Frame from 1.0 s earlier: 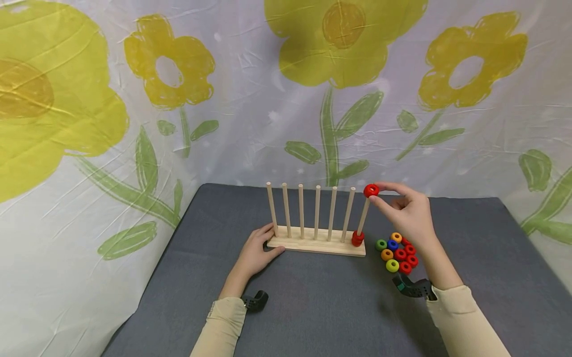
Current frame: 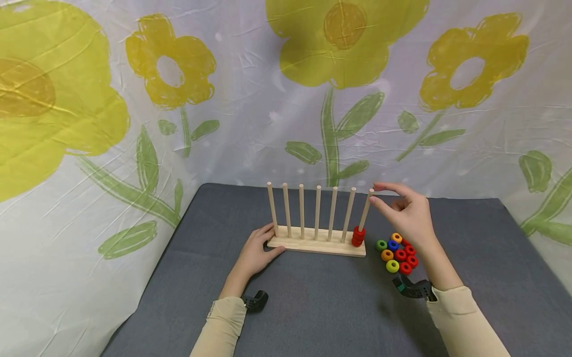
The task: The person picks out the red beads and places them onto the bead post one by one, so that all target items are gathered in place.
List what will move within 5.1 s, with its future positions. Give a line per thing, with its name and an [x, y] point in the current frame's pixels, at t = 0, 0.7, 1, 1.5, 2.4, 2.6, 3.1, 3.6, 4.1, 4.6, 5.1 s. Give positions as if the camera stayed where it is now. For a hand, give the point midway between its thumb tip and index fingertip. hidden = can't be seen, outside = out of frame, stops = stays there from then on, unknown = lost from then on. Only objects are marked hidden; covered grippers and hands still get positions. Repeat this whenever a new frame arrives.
right hand: [363, 192] [363, 195] [364, 196] [367, 201] [375, 214] [377, 216] [383, 221] [388, 224] [394, 230] [403, 237] [407, 249]

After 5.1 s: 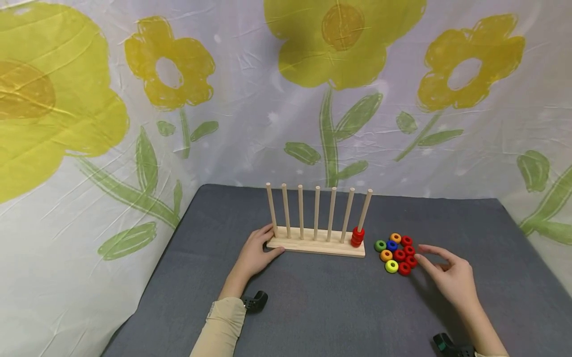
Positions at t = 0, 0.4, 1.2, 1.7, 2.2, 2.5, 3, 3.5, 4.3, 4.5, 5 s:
red wooden bead: [412, 262] [412, 262] [412, 262] [412, 262] [411, 260] [411, 259] [413, 258] [415, 255] [420, 249] stops

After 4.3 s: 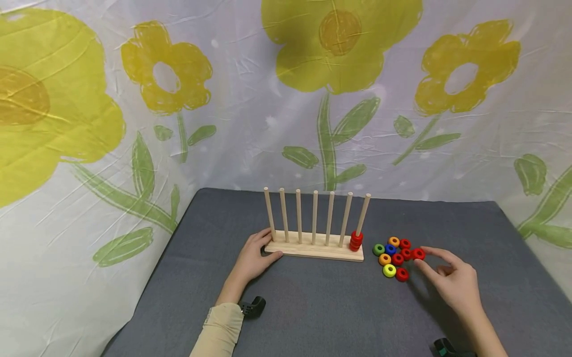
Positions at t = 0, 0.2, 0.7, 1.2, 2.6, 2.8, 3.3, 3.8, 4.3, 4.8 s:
red wooden bead: [418, 254] [418, 254] [414, 254] [409, 251] [402, 239] [401, 238] [397, 235] [392, 231] [389, 227] [387, 222]
right hand: [407, 253] [407, 253] [402, 252] [398, 251] [392, 240] [391, 239] [387, 236] [383, 232] [380, 228] [377, 222]

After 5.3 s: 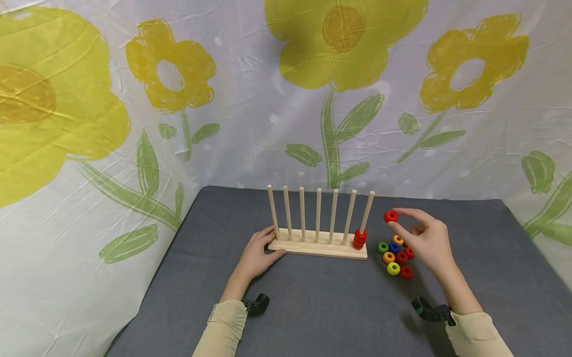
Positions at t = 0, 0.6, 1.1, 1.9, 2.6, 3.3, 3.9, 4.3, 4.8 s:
red wooden bead: [391, 216] [393, 212] [393, 211] [392, 206] [392, 205] [390, 203] [388, 201] [387, 199] [386, 197]
right hand: [381, 217] [384, 213] [384, 211] [383, 207] [383, 206] [382, 205] [379, 203] [379, 200] [377, 198]

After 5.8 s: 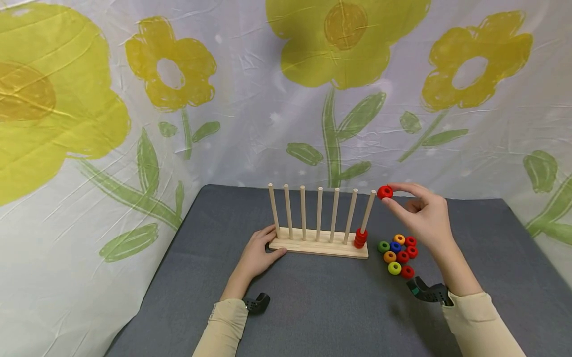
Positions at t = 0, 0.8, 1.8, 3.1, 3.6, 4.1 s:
red wooden bead: [385, 192] [380, 191] [375, 188] [374, 193] [374, 193] [363, 229]
right hand: [378, 194] [372, 193] [368, 190] [364, 195] stops

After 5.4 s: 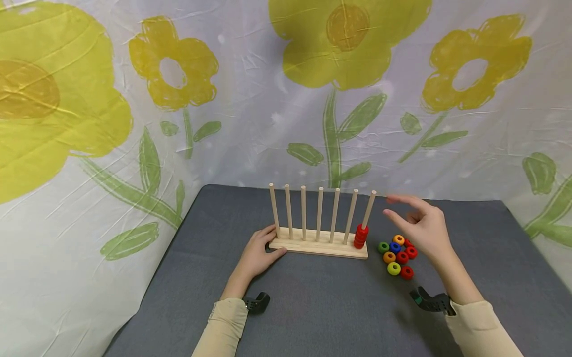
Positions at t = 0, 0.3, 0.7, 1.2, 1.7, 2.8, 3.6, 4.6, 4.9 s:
right hand: [376, 205] [379, 208] [382, 215] [385, 221] [388, 230] [392, 239] [403, 254] [396, 263] [395, 265]

